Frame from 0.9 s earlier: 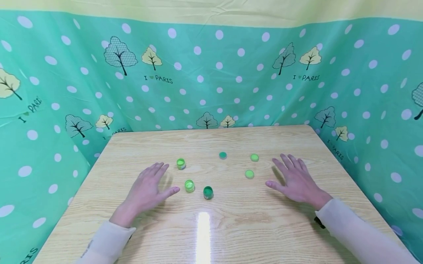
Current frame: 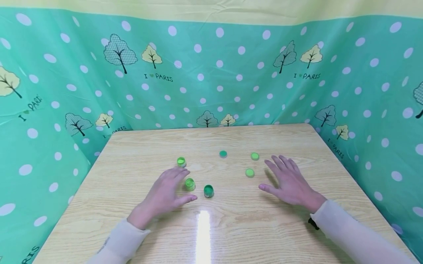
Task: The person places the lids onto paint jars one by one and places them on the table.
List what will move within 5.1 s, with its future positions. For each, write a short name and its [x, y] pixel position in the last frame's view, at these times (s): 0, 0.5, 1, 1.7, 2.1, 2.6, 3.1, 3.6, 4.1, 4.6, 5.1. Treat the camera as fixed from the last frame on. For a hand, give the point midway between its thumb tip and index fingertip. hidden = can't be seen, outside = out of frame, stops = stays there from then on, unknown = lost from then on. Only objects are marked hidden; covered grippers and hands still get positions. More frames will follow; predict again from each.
left hand: [190, 186] [200, 190] [206, 191] [208, 193] [207, 197] [207, 197] [207, 198] stops

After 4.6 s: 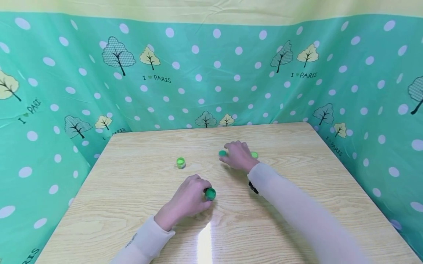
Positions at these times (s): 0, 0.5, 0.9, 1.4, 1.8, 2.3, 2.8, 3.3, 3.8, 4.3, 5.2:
dark green jar lid: [223, 153] [222, 153] [222, 153] [222, 152] [224, 152] [224, 156] [221, 162] [220, 170] [221, 178] [219, 183] [215, 190]
right hand: [220, 153] [219, 152] [218, 154] [218, 155] [220, 153] [219, 156] [216, 164] [215, 173] [216, 182] [214, 186] [212, 193]

